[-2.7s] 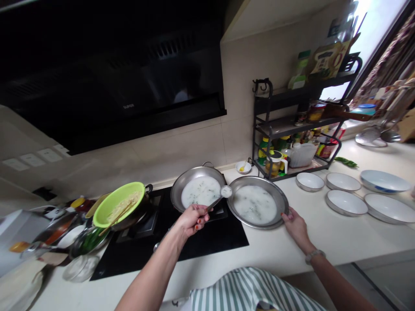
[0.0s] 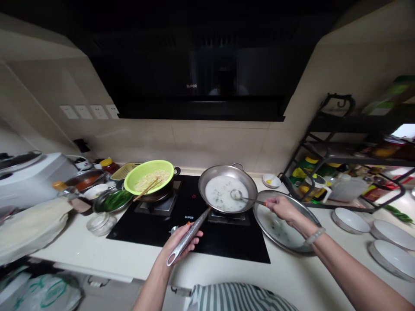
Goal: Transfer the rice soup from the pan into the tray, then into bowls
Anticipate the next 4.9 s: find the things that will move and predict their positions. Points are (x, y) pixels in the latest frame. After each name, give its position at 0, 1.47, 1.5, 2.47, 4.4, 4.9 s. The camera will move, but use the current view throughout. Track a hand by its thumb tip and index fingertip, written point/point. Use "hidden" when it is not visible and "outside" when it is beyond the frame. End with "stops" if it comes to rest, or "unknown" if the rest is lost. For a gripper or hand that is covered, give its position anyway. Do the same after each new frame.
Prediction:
long-handled metal ladle: (248, 200) (305, 217) (303, 214) (247, 202) (301, 218) (259, 200)
left hand: (192, 223)/(197, 223) (203, 227)/(205, 213) (203, 227)/(206, 213) (195, 229)/(205, 210) stops
right hand: (264, 204)/(269, 208) (325, 246)/(322, 237) (322, 243)/(321, 235) (261, 208)/(266, 213) (323, 253)/(314, 238) (279, 215)/(273, 212)

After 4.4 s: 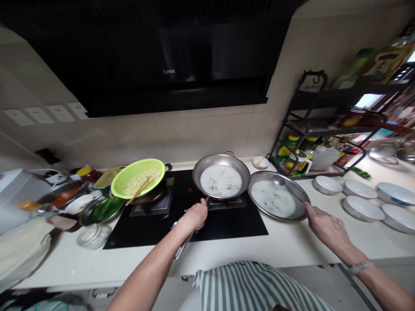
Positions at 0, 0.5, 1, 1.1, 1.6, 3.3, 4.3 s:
long-handled metal ladle: (290, 190) (253, 181) (239, 187) (239, 187) (242, 186) (274, 179) (241, 183)
right hand: (311, 216)/(302, 205) (272, 191)/(266, 189) (255, 190)/(255, 193) (257, 190)/(258, 193) (260, 191)/(259, 193) (292, 195)/(288, 191) (255, 189)/(255, 191)

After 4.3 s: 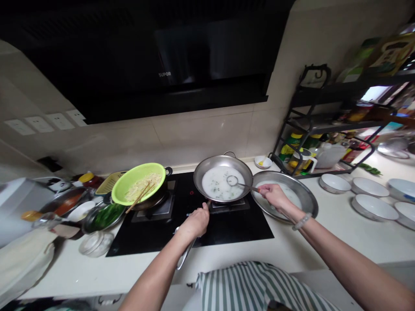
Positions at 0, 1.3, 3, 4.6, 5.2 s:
long-handled metal ladle: (243, 185) (295, 198) (245, 190) hidden (251, 182)
right hand: (258, 191)/(258, 193) (315, 213)/(311, 212) (262, 195)/(264, 199) unknown

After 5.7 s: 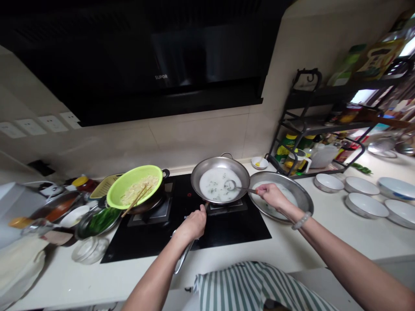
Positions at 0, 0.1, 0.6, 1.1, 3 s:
long-handled metal ladle: (243, 188) (242, 189) (243, 189) (274, 185) (241, 187)

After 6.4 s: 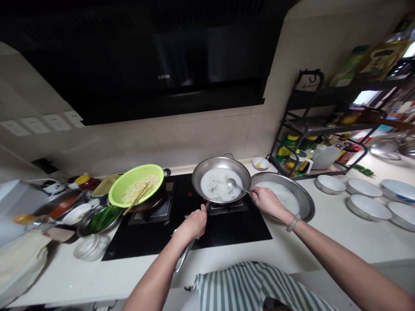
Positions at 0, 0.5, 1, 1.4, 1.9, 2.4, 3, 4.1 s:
long-handled metal ladle: (241, 187) (242, 189) (243, 190) (253, 186) (292, 196) (271, 192) (245, 188) (242, 191)
right hand: (255, 193)/(251, 196) (259, 195)/(261, 198) (261, 196)/(261, 198) (274, 195)/(273, 194) (312, 211)/(307, 208) unknown

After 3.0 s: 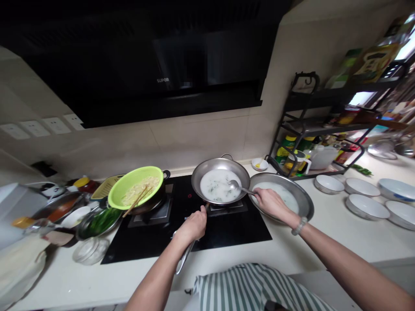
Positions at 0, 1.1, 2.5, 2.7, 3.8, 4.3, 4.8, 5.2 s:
long-handled metal ladle: (244, 189) (241, 191) (304, 189) (294, 201) (240, 187) (242, 189) (244, 190) (263, 185)
right hand: (258, 194)/(254, 197) (258, 197)/(261, 198) (322, 219)/(316, 212) (318, 215)/(314, 214) (255, 192)/(256, 195) (259, 194)/(259, 197) (261, 195)/(262, 198) (286, 194)/(283, 193)

